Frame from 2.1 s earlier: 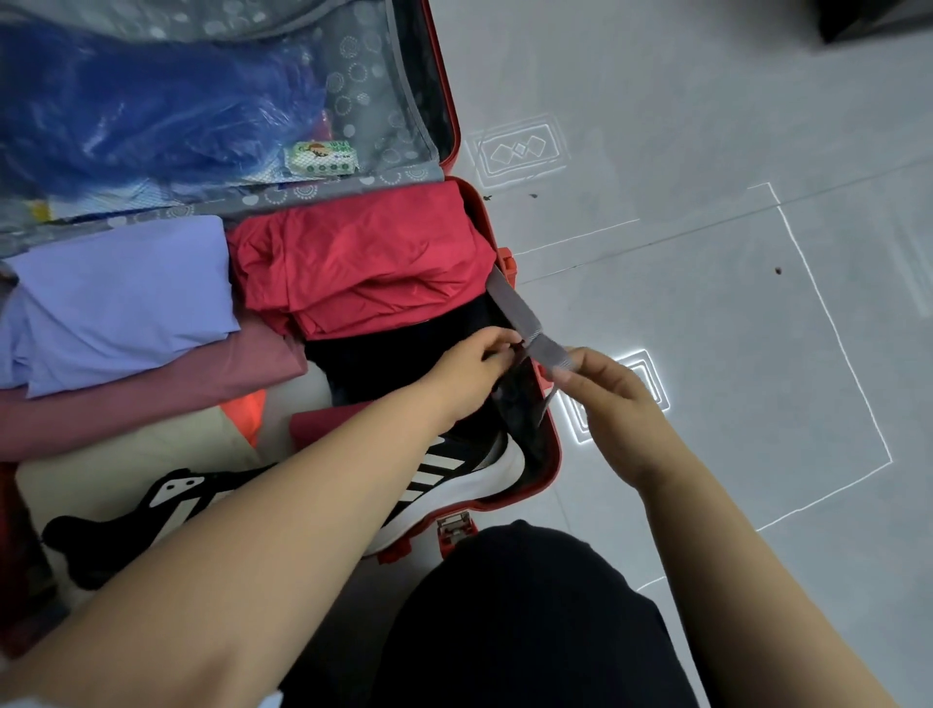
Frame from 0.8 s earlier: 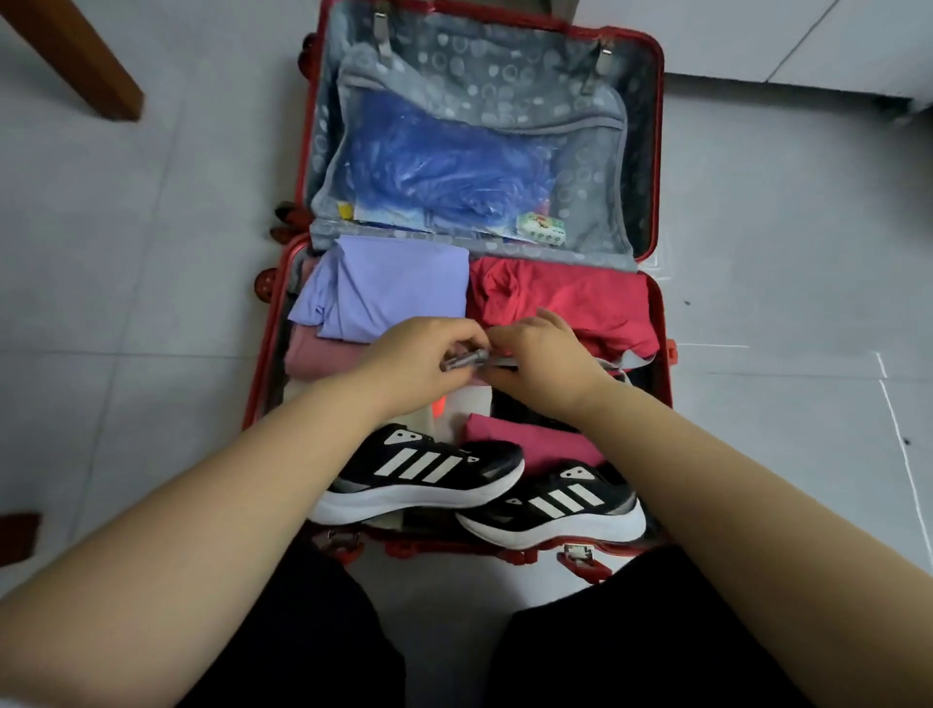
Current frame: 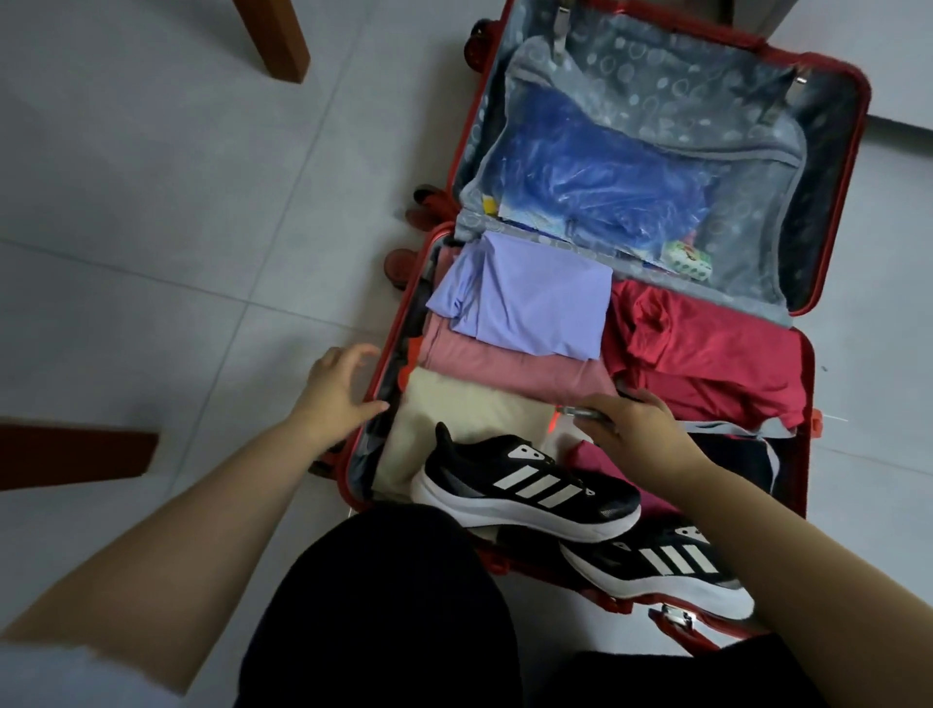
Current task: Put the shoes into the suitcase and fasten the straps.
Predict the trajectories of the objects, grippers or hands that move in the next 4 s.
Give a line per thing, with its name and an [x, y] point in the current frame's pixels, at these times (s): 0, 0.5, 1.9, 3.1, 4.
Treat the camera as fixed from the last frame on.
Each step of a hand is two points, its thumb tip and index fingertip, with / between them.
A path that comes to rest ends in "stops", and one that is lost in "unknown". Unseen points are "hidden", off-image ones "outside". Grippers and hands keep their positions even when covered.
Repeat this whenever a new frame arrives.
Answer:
gray strap with buckle socket: [678, 426] [666, 428] [705, 421] [721, 430] [667, 421]
gray strap with buckle prongs: hidden hidden [441, 340] [469, 325] [474, 329]
left hand: [383, 412]/[375, 357] [372, 435]/[371, 437] [449, 355]/[436, 312] [528, 380]/[540, 353] [522, 386]/[544, 349]
right hand: [571, 414]/[568, 410] [574, 420]/[565, 412] [600, 382]/[590, 379] [599, 395]/[594, 375] [545, 393]/[539, 365]

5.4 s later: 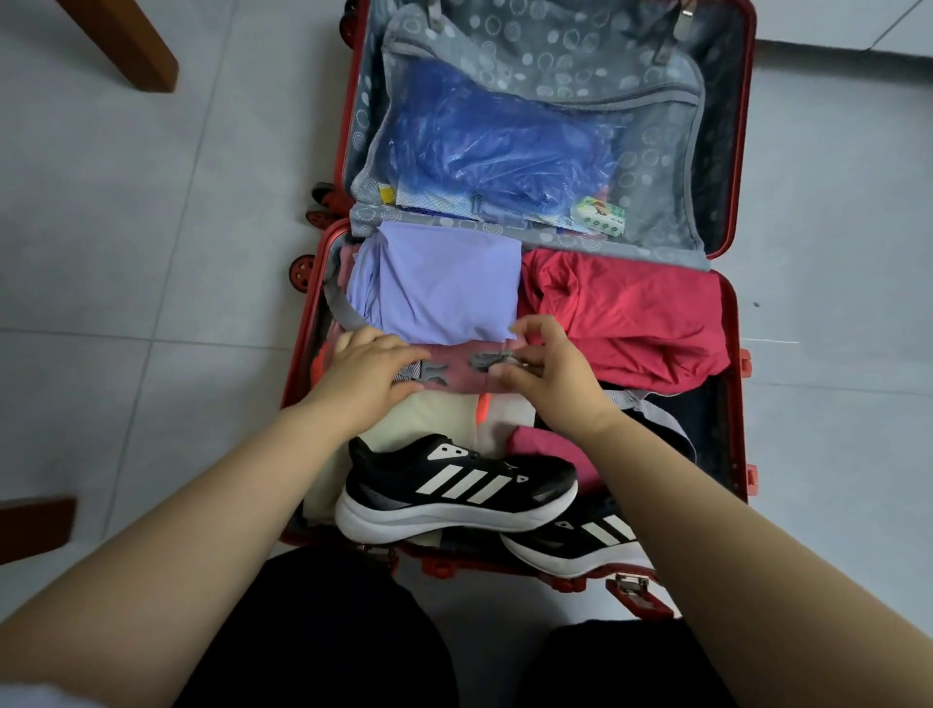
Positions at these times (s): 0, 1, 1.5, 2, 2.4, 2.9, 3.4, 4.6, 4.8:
gray strap with buckle socket: [605, 394] [577, 384] [563, 384] [552, 385] [571, 383] stops
gray strap with buckle prongs: [357, 324] [359, 316] [360, 319] [360, 318] [391, 331] stops
left hand: [428, 378]/[433, 342] [436, 379]/[436, 330] [440, 377]/[444, 337] [443, 374]/[446, 339] [443, 382]/[449, 338] [482, 385]/[473, 318] [481, 383]/[478, 325] unknown
right hand: [493, 371]/[503, 344] [483, 370]/[470, 345] [466, 405]/[489, 327] [439, 417]/[470, 340] [502, 399]/[495, 339] [525, 378]/[553, 319] [523, 384]/[552, 315] unknown

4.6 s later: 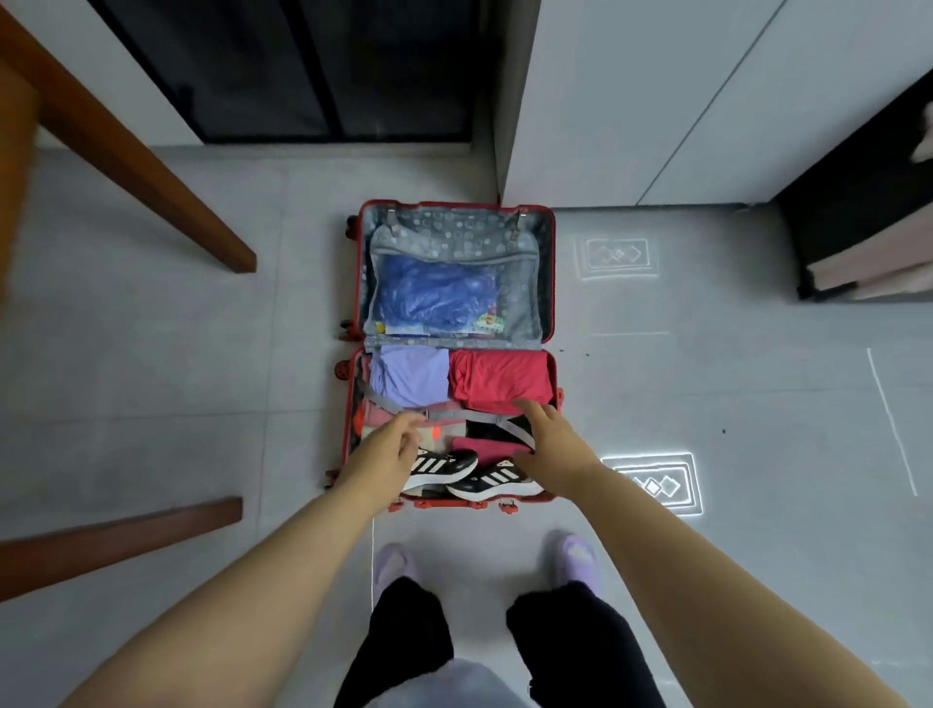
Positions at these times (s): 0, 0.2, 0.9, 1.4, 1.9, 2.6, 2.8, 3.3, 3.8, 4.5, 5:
red hard-shell suitcase: [453, 350] [453, 350] [453, 350] [453, 350] [453, 350] [432, 340] [425, 342] [434, 330] [438, 331] [446, 353] [446, 365]
left hand: [414, 436]/[424, 420] [491, 400]/[493, 378] [677, 339]/[659, 330] [594, 232]/[581, 241] [569, 223]/[551, 230] [513, 208]/[503, 193] [511, 213]/[502, 213] [517, 204]/[510, 213] [527, 245]/[522, 233] [467, 284]/[441, 239] [457, 320]/[439, 270]
right hand: [514, 453]/[512, 400] [584, 429]/[575, 379] [757, 315]/[725, 288] [688, 176]/[657, 165] [612, 163]/[583, 161] [537, 211]/[522, 197] [523, 212]/[510, 204] [550, 208]/[528, 193] [558, 241]/[526, 190] [554, 302]/[538, 259] [552, 337]/[540, 279]

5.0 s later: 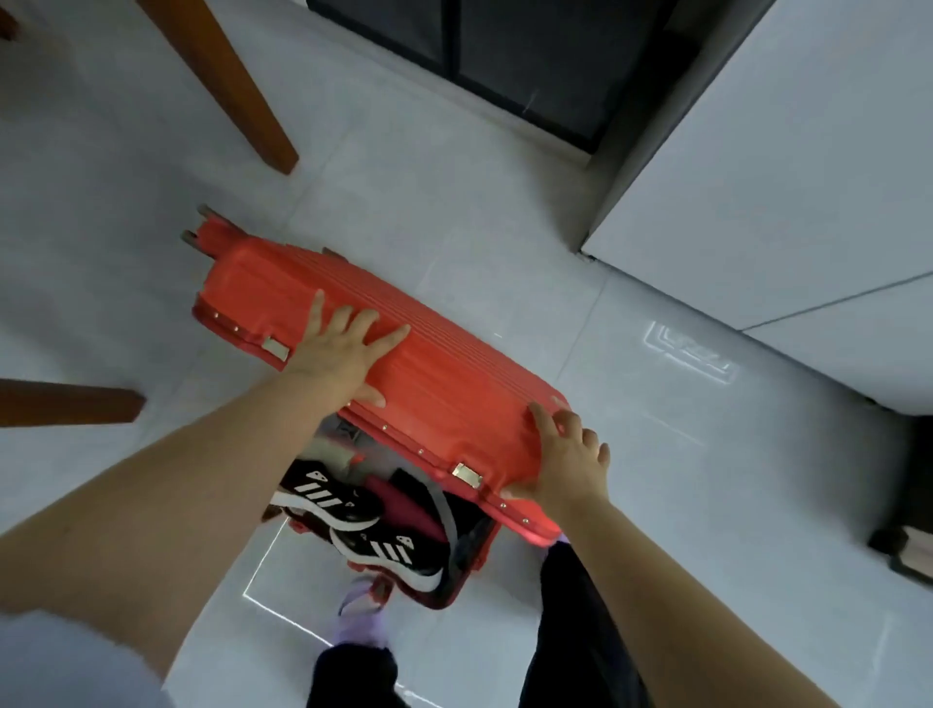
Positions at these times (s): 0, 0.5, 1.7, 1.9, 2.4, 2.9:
red hard-shell suitcase: [401, 401] [376, 422] [387, 438] [386, 433] [383, 436] [380, 448]
left hand: [392, 392]/[409, 314] [358, 457]/[382, 378] [308, 550]/[312, 495] [316, 546]/[311, 506] [314, 544]/[308, 518] [304, 548]/[307, 522]
right hand: [498, 488]/[536, 396] [462, 527]/[501, 446] [391, 589]/[418, 572] [372, 592]/[406, 578] [374, 585]/[395, 582] [363, 606]/[400, 579]

